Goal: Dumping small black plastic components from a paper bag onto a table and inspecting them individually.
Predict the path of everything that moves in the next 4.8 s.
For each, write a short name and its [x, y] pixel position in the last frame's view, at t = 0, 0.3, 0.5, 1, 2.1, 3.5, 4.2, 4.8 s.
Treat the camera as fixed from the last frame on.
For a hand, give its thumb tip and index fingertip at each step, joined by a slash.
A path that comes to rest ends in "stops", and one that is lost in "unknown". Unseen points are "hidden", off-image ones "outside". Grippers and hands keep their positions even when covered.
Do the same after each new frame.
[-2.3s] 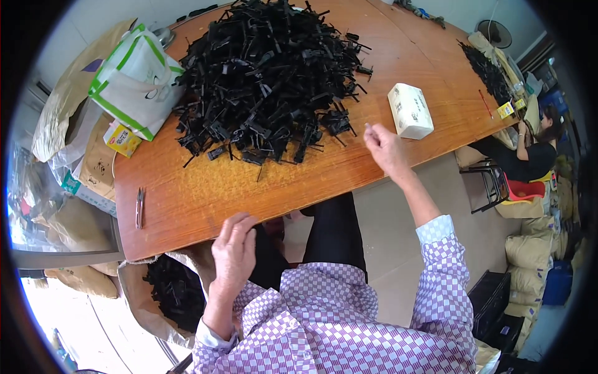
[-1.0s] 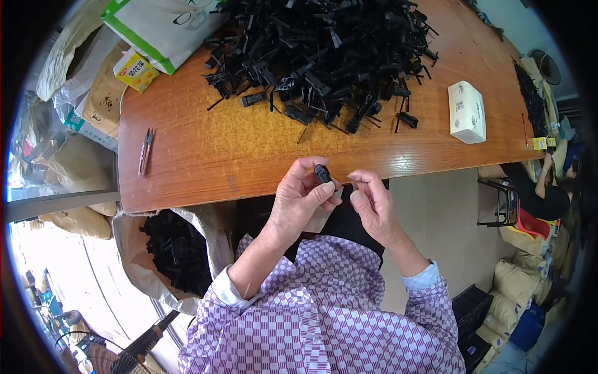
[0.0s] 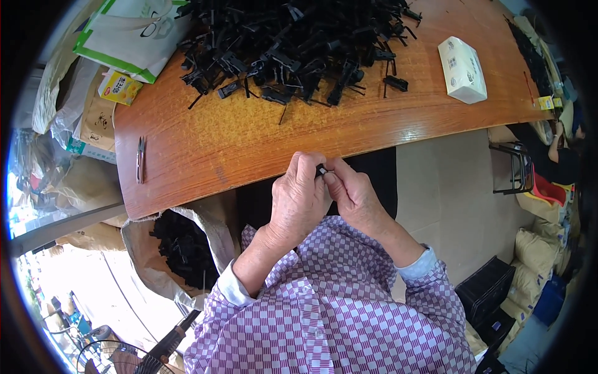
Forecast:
small metal blade tool: [322, 171] [328, 163] [346, 155] [333, 159] [333, 164] hidden [323, 182] [320, 165]
black plastic component: [319, 170] [315, 164] [302, 158] [318, 184] [332, 162] [295, 226] hidden hidden
black plastic component: [396, 83] [396, 83] [396, 83] [396, 83] [396, 83] [304, 206] [313, 180] [296, 173]
left hand: [319, 177]/[319, 160] [322, 167]/[316, 150] [300, 159]/[302, 135] [312, 181]/[325, 157] [329, 171]/[334, 143] [306, 192]/[328, 174] [322, 189]/[314, 169] [311, 174]/[302, 156]
right hand: [325, 175]/[321, 169] [334, 173]/[328, 161] [337, 166]/[331, 158] [325, 175]/[313, 167] [337, 168]/[324, 155] [330, 204]/[321, 190] [330, 184]/[323, 180] [325, 172]/[321, 158]

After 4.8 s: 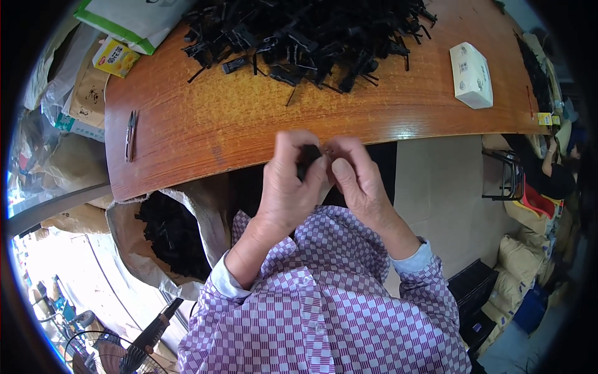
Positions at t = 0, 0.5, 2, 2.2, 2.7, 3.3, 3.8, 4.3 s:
small metal blade tool: [328, 152] [323, 139] [278, 165] [281, 154] [289, 125] [299, 94] [287, 116] [278, 123]
black plastic component: [309, 157] [307, 164] [272, 167] hidden hidden hidden hidden hidden
black plastic component: [284, 75] [284, 75] [284, 75] [284, 75] [285, 86] [273, 91] [267, 111] [269, 120]
left hand: [318, 160]/[310, 141] [294, 161]/[308, 135] [271, 175]/[271, 149] [176, 217]/[167, 197] [217, 192]/[199, 159] [277, 106]/[263, 77] [279, 124]/[267, 96] [280, 132]/[272, 105]
right hand: [333, 160]/[329, 145] [321, 155]/[315, 143] [284, 172]/[270, 156] [294, 129]/[292, 106] [306, 95]/[302, 84] [293, 106]/[293, 103] [294, 112]/[286, 101] [283, 124]/[274, 108]

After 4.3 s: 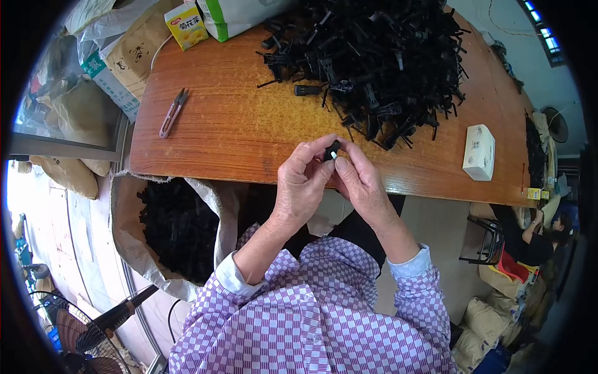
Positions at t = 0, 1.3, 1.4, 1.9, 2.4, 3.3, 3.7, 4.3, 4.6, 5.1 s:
small metal blade tool: [334, 155] [344, 154] [343, 156] [346, 172] [352, 166] [361, 169] [356, 164] [353, 175] [354, 169] [365, 156]
black plastic component: [331, 151] [332, 168] [329, 170] [337, 166] [345, 165] [321, 197] [314, 200] [313, 198] stops
black plastic component: hidden hidden hidden hidden hidden [337, 157] [328, 158] [347, 172] [348, 170] [331, 162]
left hand: [332, 163]/[334, 139] [332, 180]/[336, 151] [333, 183]/[337, 153] [341, 177]/[342, 161] [346, 173]/[345, 158] [345, 162]/[342, 146] [339, 166]/[332, 146] [348, 180]/[349, 163] [349, 175]/[351, 160] [327, 160]/[333, 138]
right hand: [341, 158]/[331, 141] [338, 166]/[334, 164] [334, 169]/[332, 168] [352, 175]/[345, 180] [356, 170]/[348, 171] [357, 175]/[355, 173] [357, 173]/[354, 167] [359, 181]/[355, 174] [358, 176]/[355, 170] [360, 168]/[349, 159]

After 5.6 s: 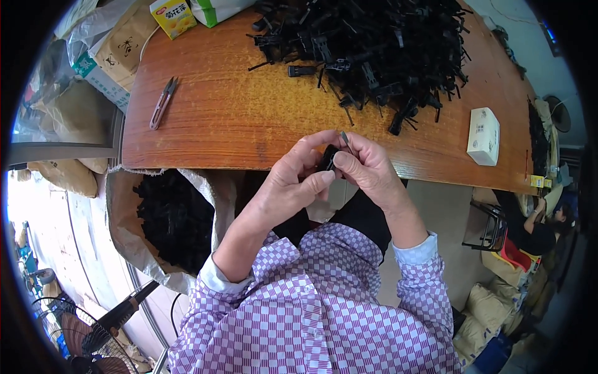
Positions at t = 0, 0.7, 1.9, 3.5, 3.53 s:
small metal blade tool: [346, 140] [348, 155] [342, 102] [334, 148] [337, 145]
black plastic component: [329, 158] [346, 150] hidden hidden hidden
black plastic component: hidden hidden [316, 99] [328, 147] [329, 146]
left hand: [329, 168]/[337, 137] [340, 163]/[346, 132] [199, 187]/[185, 158] [330, 155]/[330, 137] [330, 153]/[330, 135]
right hand: [336, 155]/[325, 148] [356, 158]/[343, 142] [334, 114]/[338, 122] [340, 153]/[336, 149] [339, 152]/[336, 148]

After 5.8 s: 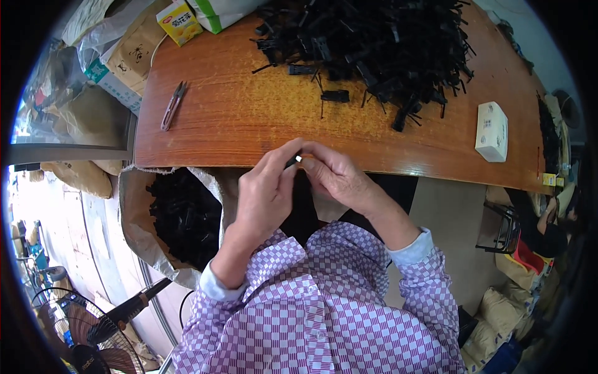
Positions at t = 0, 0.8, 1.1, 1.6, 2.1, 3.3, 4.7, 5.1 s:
small metal blade tool: [299, 159] hidden hidden [342, 167] [320, 166] [363, 149] [316, 152] [311, 150]
black plastic component: [335, 95] [310, 144] [328, 181] [329, 165] [312, 162] [328, 148] [310, 149] [309, 146]
left hand: [283, 170]/[288, 144] [268, 171]/[272, 143] [320, 172]/[340, 156] [335, 176]/[331, 157] [316, 172]/[314, 157] [330, 151]/[326, 131] [311, 161]/[314, 132] [305, 157]/[311, 130]
right hand: [304, 160]/[290, 149] [332, 141]/[319, 122] [346, 175]/[329, 160] [348, 170]/[343, 161] [326, 171]/[322, 168] [359, 156]/[352, 145] [321, 155]/[309, 143] [314, 156]/[304, 142]

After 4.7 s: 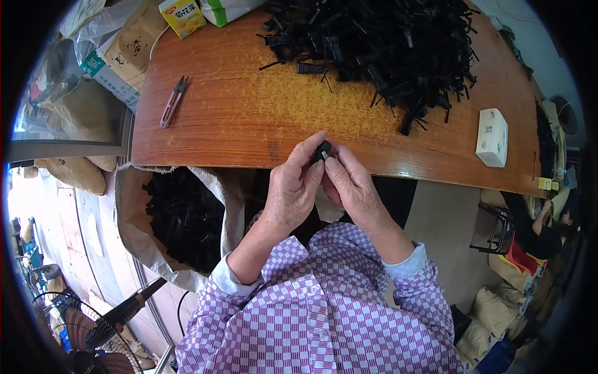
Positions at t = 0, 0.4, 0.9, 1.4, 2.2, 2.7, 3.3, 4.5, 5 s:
small metal blade tool: [325, 155] [320, 153] [315, 96] [309, 49] [321, 88] [321, 114] [318, 119] [352, 198] [324, 196]
black plastic component: [311, 68] [311, 68] [307, 69] [301, 59] [307, 93] [318, 108] [314, 113] [337, 206] [315, 194]
left hand: [319, 164]/[323, 135] [314, 160]/[322, 132] [167, 217]/[166, 196] [258, 145]/[232, 93] [308, 107]/[302, 84] [320, 126]/[316, 98] [310, 129]/[313, 102] [335, 217]/[343, 186] [319, 204]/[320, 185]
right hand: [331, 159]/[317, 145] [323, 159]/[313, 144] [318, 83]/[321, 67] [304, 63]/[307, 58] [318, 95]/[309, 99] [327, 117]/[317, 103] [324, 117]/[310, 106] [343, 209]/[340, 209] [329, 203]/[321, 200]

